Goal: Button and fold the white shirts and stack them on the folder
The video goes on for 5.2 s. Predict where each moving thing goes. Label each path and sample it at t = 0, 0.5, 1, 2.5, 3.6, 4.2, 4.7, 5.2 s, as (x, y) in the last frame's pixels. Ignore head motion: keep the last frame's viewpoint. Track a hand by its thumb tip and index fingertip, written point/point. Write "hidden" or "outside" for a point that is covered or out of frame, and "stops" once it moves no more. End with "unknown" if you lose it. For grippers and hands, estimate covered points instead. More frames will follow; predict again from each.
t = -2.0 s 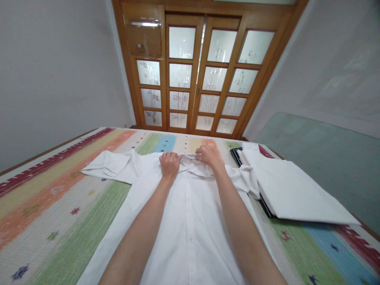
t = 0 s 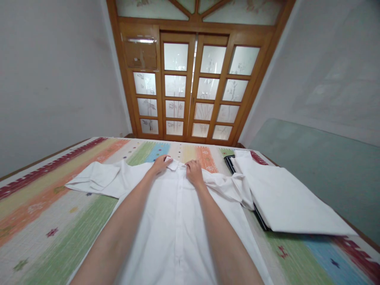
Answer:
left hand: (172, 160)/(171, 159) (174, 164)/(174, 159) (178, 168)/(180, 167) (176, 168)/(179, 169) (180, 168)/(176, 165) (181, 171)/(175, 166) (184, 171)/(178, 167) (177, 166)/(176, 160)

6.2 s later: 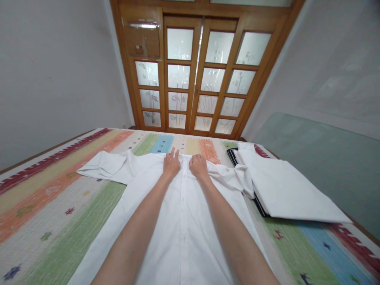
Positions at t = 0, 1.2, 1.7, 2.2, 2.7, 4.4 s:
white long-sleeved button-up shirt: (183, 209) (180, 197) (180, 200) (182, 199) (182, 196) (182, 200)
left hand: (178, 161)/(179, 153) (175, 144)/(174, 143) (164, 152)/(160, 149) (157, 150)/(156, 152) (161, 148)/(163, 144) (191, 161)/(193, 160)
right hand: (192, 160)/(193, 159) (197, 149)/(194, 148) (205, 158)/(205, 154) (211, 152)/(211, 151) (201, 148)/(202, 150) (200, 147)/(201, 148)

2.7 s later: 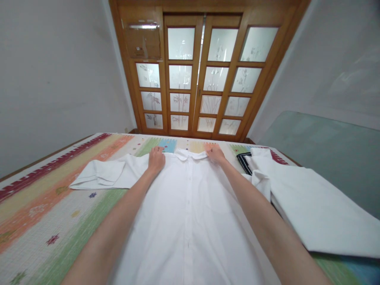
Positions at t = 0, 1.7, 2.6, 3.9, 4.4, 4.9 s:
white long-sleeved button-up shirt: (188, 211) (187, 216) (188, 218) (189, 214) (188, 214) (187, 220)
left hand: (163, 155)/(165, 150) (196, 169)/(198, 168) (192, 164)/(196, 160) (196, 172)/(198, 172) (180, 168)/(186, 166) (181, 171)/(186, 168)
right hand: (208, 154)/(208, 155) (207, 153)/(208, 155) (198, 167)/(198, 168) (219, 164)/(222, 164) (199, 163)/(198, 163) (189, 176)/(188, 178)

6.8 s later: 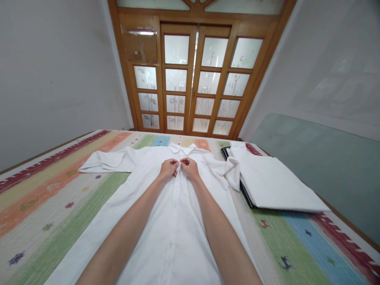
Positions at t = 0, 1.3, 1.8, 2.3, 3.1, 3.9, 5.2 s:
left hand: (179, 164)/(180, 164) (179, 164)/(179, 167) (177, 166)/(178, 168) (175, 166)/(176, 168) (175, 167)/(177, 169) (175, 168)/(178, 170) (164, 170)/(163, 163)
right hand: (182, 165)/(180, 162) (180, 165)/(180, 164) (181, 166)/(179, 166) (181, 166)/(179, 166) (180, 166)/(179, 167) (181, 167)/(178, 167) (191, 183)/(189, 173)

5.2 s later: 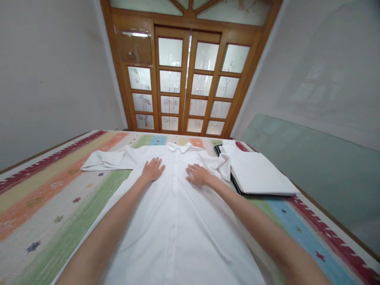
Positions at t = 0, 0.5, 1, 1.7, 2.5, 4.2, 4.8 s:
white long-sleeved button-up shirt: (174, 203) (173, 203) (174, 204) (174, 205) (180, 206) stops
left hand: (163, 166)/(162, 160) (161, 169)/(160, 163) (161, 169)/(159, 163) (161, 169)/(160, 163) (169, 172)/(165, 165) stops
right hand: (189, 177)/(186, 169) (225, 154)/(222, 153) (225, 157)/(224, 156) (229, 137)/(228, 137) (250, 156)/(247, 152) (275, 130)/(268, 127) (231, 148)/(231, 150)

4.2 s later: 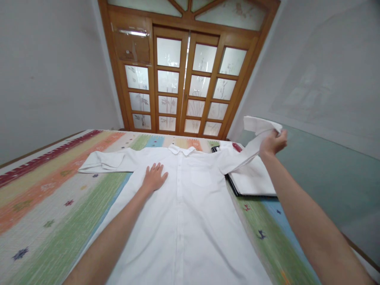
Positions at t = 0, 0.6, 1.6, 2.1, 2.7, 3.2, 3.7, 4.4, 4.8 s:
left hand: (166, 173)/(163, 166) (166, 173)/(163, 167) (166, 173)/(163, 166) (166, 173)/(163, 167) (166, 173)/(164, 167) (167, 173)/(163, 166) (167, 173)/(161, 165) (165, 173)/(163, 167) (173, 181)/(175, 179)
right hand: (271, 132)/(264, 129) (229, 150)/(228, 152) (204, 154)/(205, 152) (205, 154)/(207, 153) (194, 152)/(196, 152) (197, 148)/(199, 148) (180, 160)/(181, 155) (176, 183)/(180, 180) (181, 179)/(180, 182)

